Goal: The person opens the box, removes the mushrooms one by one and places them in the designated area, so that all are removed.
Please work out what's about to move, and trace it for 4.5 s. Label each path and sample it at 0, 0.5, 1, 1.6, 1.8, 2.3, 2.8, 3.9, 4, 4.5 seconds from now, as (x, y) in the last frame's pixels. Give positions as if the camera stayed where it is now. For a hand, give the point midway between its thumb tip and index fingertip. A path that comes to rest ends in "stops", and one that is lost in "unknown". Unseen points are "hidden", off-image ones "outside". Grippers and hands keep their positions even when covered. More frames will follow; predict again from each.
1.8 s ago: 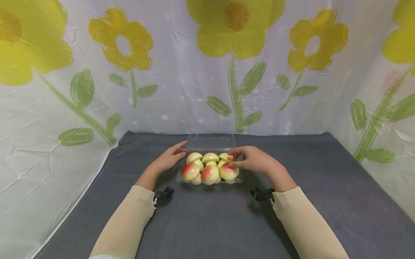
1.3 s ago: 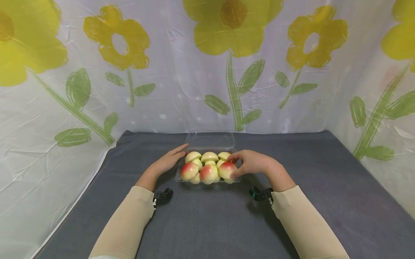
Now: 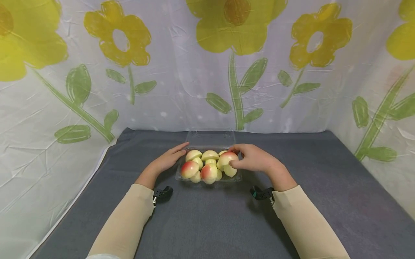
cream mushroom with red-tipped cap: (228, 163) (230, 159) (234, 153) (238, 148) (239, 147) (243, 142) (248, 142) (244, 151) stops
right hand: (225, 158) (225, 152) (228, 148) (235, 141) (237, 141) (241, 136) (247, 136) (243, 144) (243, 144) (245, 141)

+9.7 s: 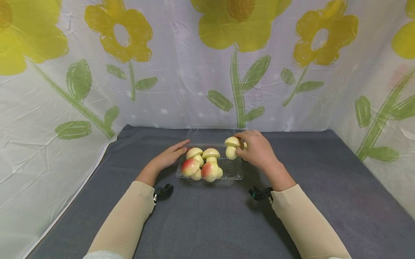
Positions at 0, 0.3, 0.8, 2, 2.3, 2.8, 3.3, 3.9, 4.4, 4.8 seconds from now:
cream mushroom with red-tipped cap: (232, 147) (235, 145) (241, 142) (261, 141) (264, 144) (263, 148) (260, 151) stops
right hand: (233, 143) (236, 141) (242, 137) (260, 137) (263, 139) (262, 143) (258, 145) (258, 144) (256, 140) (252, 137)

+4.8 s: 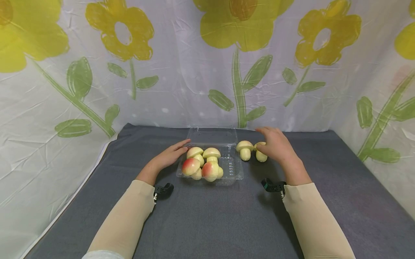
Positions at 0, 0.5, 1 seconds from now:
right hand: (253, 136) (245, 135) (234, 140)

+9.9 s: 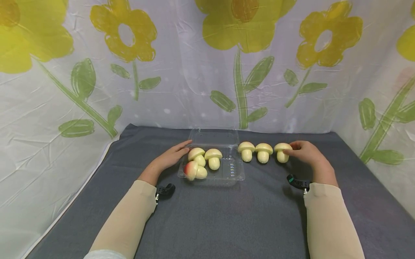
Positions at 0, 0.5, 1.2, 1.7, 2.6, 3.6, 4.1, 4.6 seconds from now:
right hand: (282, 147) (280, 148) (282, 139) (273, 132) (252, 135) (226, 148) (219, 153) (213, 158)

